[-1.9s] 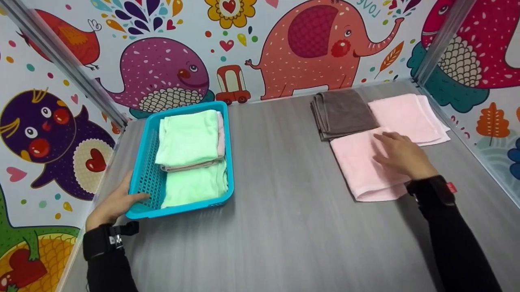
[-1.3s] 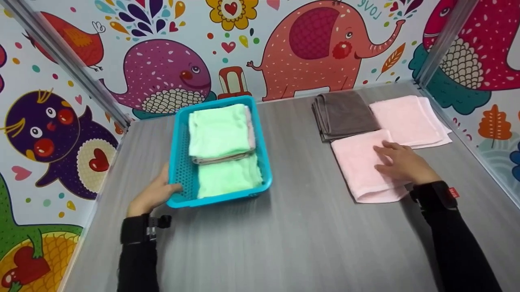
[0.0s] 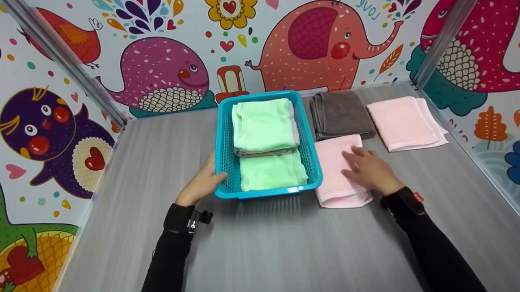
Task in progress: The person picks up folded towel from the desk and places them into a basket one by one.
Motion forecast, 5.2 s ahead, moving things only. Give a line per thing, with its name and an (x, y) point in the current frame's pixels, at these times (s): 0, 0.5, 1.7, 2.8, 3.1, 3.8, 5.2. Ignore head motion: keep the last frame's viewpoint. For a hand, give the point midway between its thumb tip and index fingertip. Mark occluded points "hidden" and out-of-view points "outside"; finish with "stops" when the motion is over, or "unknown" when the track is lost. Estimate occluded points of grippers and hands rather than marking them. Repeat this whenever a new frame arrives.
folded pink towel: (341, 171) (343, 171) (350, 174) (293, 101) (265, 103) (263, 123) (263, 122)
right hand: (344, 164) (353, 161) (356, 163) (307, 93) (275, 99) (273, 131) (318, 108)

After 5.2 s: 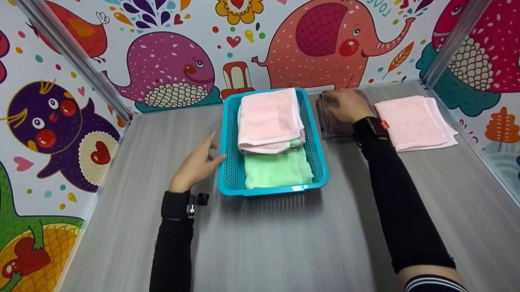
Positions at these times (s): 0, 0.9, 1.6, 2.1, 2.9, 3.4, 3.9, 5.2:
folded brown towel: (346, 116) (354, 141) (359, 157) (359, 155) (363, 157) (377, 128) (282, 151) (277, 164)
left hand: (221, 147) (224, 151) (288, 163) (379, 193) (363, 186) (361, 169) (266, 173) (267, 175)
right hand: (325, 106) (344, 152) (354, 162) (382, 152) (383, 147) (392, 123) (293, 152) (293, 177)

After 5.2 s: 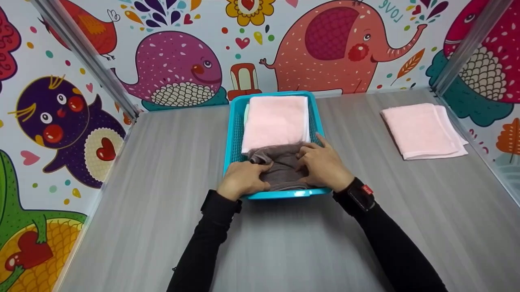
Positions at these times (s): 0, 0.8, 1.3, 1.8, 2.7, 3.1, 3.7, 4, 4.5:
folded pink towel: (423, 131) (423, 131) (424, 130) (407, 133) (363, 160) (370, 175) (367, 174) (369, 173) (365, 176)
left hand: (271, 178) (258, 163) (237, 151) (238, 152) (238, 151) (237, 149) (373, 202) (366, 193) (356, 193)
right hand: (298, 181) (310, 153) (396, 139) (381, 143) (341, 172) (347, 188) (375, 159) (381, 160) (371, 167)

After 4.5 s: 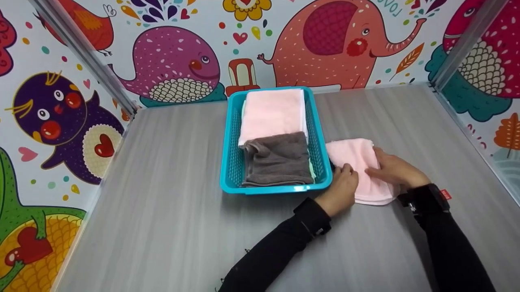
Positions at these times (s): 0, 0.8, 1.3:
folded pink towel: (362, 171) (377, 139) hidden
left hand: (354, 188) (365, 162) unknown
right hand: (369, 162) (392, 127) unknown

